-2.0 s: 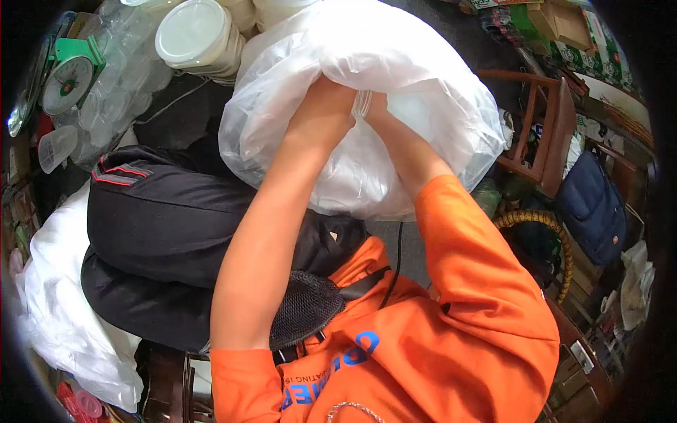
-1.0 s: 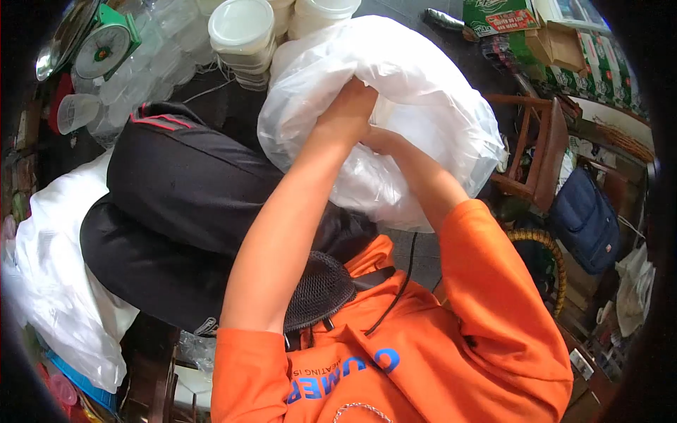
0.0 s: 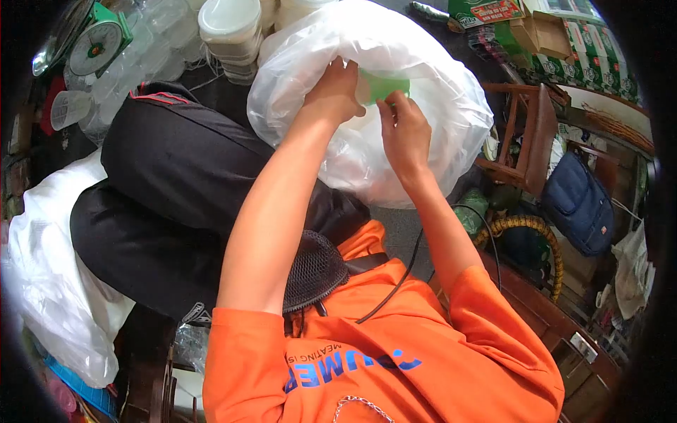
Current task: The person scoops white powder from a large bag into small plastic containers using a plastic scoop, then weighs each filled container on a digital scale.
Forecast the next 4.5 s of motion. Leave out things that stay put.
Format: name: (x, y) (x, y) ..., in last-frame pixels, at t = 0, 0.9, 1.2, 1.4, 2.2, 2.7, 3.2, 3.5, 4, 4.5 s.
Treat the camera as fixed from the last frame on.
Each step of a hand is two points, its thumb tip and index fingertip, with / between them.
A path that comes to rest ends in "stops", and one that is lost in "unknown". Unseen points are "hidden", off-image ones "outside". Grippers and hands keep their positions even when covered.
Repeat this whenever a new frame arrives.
clear plastic jar: (358, 87) (355, 97) (355, 96) (358, 92) (350, 108) (360, 85) (358, 88) (354, 88) (356, 89) (357, 93)
green plastic scoop: (385, 87) (383, 91) (387, 99) (392, 108) (369, 108) (361, 108) (340, 120) (326, 129) (382, 114) (368, 94)
left hand: (357, 112)/(353, 67) (347, 123)/(344, 77) (343, 126)/(345, 81) (342, 120)/(347, 78) (337, 121)/(338, 88) (362, 97)/(364, 62) (353, 98)/(358, 66) (350, 103)/(352, 63) (347, 108)/(352, 61) (346, 118)/(348, 73)
right hand: (382, 105)/(391, 104) (381, 114)/(387, 114) (382, 120)/(385, 120) (395, 124)/(398, 123) (375, 110)/(376, 110) (351, 122)/(351, 122) (321, 140)/(321, 143) (323, 139)/(323, 144) (393, 132)/(385, 137) (379, 98)/(390, 102)

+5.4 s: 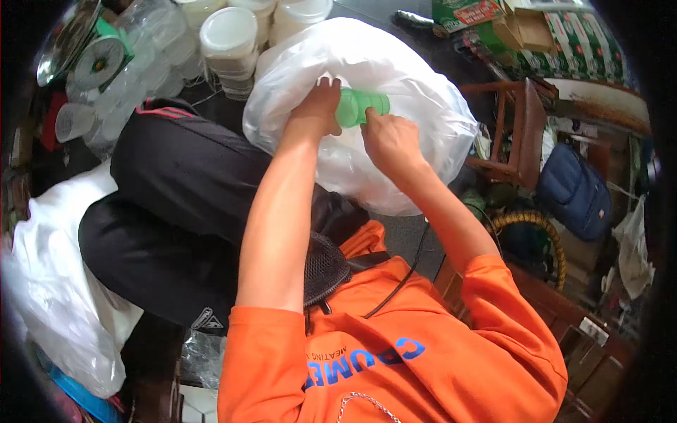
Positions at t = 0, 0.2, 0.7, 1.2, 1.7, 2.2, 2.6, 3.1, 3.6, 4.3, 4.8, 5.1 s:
clear plastic jar: (341, 98) (339, 97) (342, 92) (343, 94) (346, 95) (347, 95) (355, 94) (373, 96) (376, 96) (368, 96) stops
green plastic scoop: (362, 106) (372, 102) (370, 119) hidden hidden hidden hidden hidden hidden hidden hidden hidden
large white plastic bag, nearly empty: (360, 116) (360, 116) (360, 116) (360, 116) (360, 116) (360, 116) (360, 116) (375, 119) (388, 115) (386, 113) (376, 101) (375, 114)
left hand: (333, 129)/(333, 89) (338, 120)/(329, 81) (344, 107)/(327, 75) (348, 110)/(335, 71) (353, 104)/(339, 75) (357, 107)/(343, 76) (361, 106)/(350, 72) (385, 106)/(377, 73) (388, 106)/(378, 69) (383, 101)/(371, 77) (376, 99)/(361, 75) (368, 103)/(352, 70)
right hand: (371, 129)/(372, 121) (386, 119)/(385, 114) (386, 133)/(383, 131) (353, 106)/(356, 105) (340, 112)/(340, 110) (306, 123)/(306, 123) (308, 123)/(308, 124) (369, 103)/(367, 106) (398, 100)/(395, 103) (353, 85)/(350, 91) (332, 88)/(330, 95) (312, 98)/(310, 106)

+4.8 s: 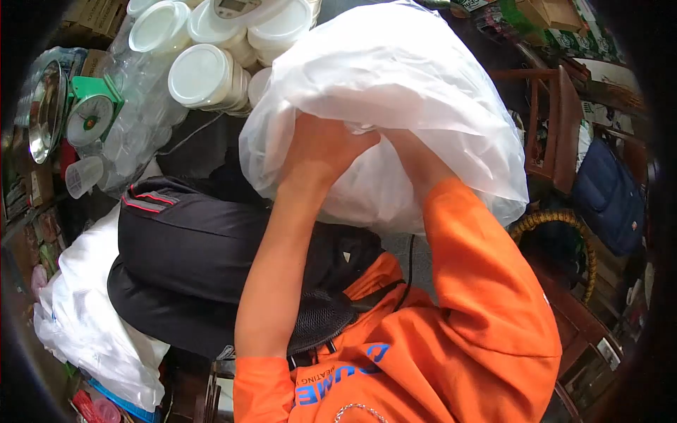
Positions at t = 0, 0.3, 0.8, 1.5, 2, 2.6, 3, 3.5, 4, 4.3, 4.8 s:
clear plastic jar: (359, 127) (362, 121) (361, 118) (364, 106) (363, 105) (363, 106) (362, 104) (372, 120) (366, 167) (352, 173) (146, 127)
green plastic scoop: hidden hidden hidden (413, 112) (396, 120) (386, 108) (387, 106) (400, 128) hidden hidden hidden
large white plastic bag, nearly empty: (384, 118) (407, 130) stops
left hand: (376, 132)/(357, 99) (367, 138)/(345, 96) (364, 137)/(349, 101) (360, 139)/(351, 91) (363, 142)/(346, 88) (364, 141)/(345, 94) (363, 140)/(343, 96) (367, 156)/(363, 98) (368, 247)/(366, 129) (340, 287)/(313, 110) (33, 265)/(16, 189)
right hand: (341, 94)/(341, 101) (319, 111)/(319, 118) (350, 125)/(351, 133) (432, 125)/(431, 137) (412, 133)/(418, 126) (400, 127)/(404, 122) (405, 123)/(408, 119) (418, 121)/(421, 119) (415, 254)/(422, 143) (367, 266)/(389, 131) (158, 271)/(62, 105)

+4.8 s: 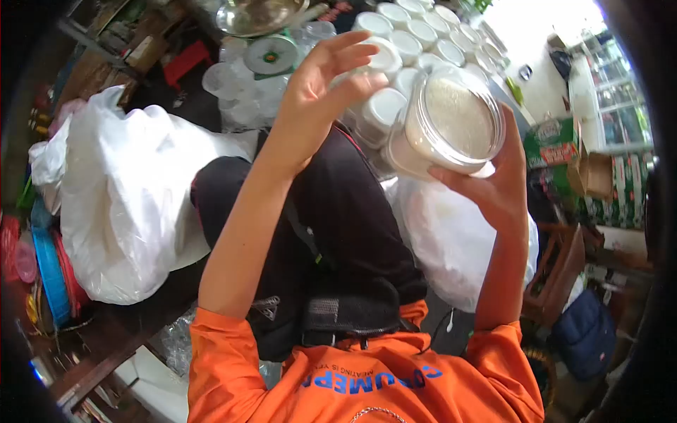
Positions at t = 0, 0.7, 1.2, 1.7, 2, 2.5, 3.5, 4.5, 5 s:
clear plastic jar: (444, 125) (258, 4) (264, 20) (263, 4) stops
large white plastic bag, nearly empty: (460, 241) (460, 241) (460, 241) (460, 241) (460, 241) (460, 241) (468, 223) stops
left hand: (375, 77)/(369, 38) (259, 63)/(279, 58) (274, 87)/(271, 74) (279, 83)/(279, 71) (279, 80)/(281, 69) (278, 72)/(282, 64) (438, 188)/(442, 160) (439, 198)/(445, 170) (441, 195)/(445, 168)
right hand: (434, 173)/(472, 96) outside (245, 6)/outside (259, 3)/outside (255, 4)/outside outside (423, 214)/(423, 212) (432, 207)/(432, 204) (433, 220)/(431, 224)

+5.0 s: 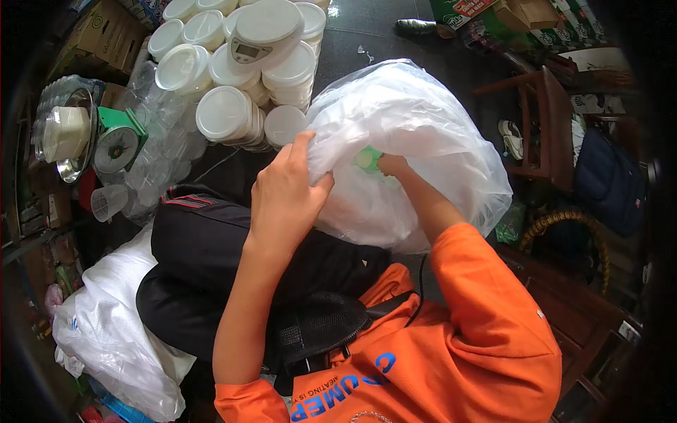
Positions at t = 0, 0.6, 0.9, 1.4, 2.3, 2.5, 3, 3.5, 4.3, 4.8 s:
green plastic scoop: (369, 160) (399, 168) (389, 177) (39, 108) hidden hidden hidden hidden hidden hidden
large white plastic bag, nearly empty: (404, 157) (410, 169) (365, 181) stops
left hand: (325, 173)/(310, 137) (335, 162)/(310, 128) (280, 181)/(259, 145) (83, 193)/(96, 171) (63, 201)/(72, 175) (63, 202)/(72, 176) (66, 202)/(78, 172) (70, 193)/(85, 166) (68, 193)/(84, 171) (72, 198)/(82, 173)
right hand: (378, 154)/(379, 158) (423, 179)/(420, 193) (437, 178)/(442, 196) unknown

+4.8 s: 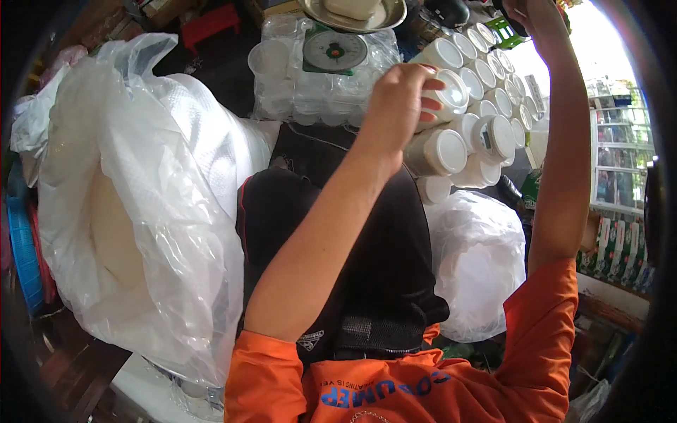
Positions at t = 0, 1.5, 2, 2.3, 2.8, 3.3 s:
clear plastic jar: (351, 6) (351, 6) outside outside outside outside
white round jar lid: (451, 90) (449, 84) outside outside outside outside
left hand: (427, 69)/(437, 73) outside outside outside outside outside
right hand: outside (436, 91)/(460, 63) outside outside outside outside

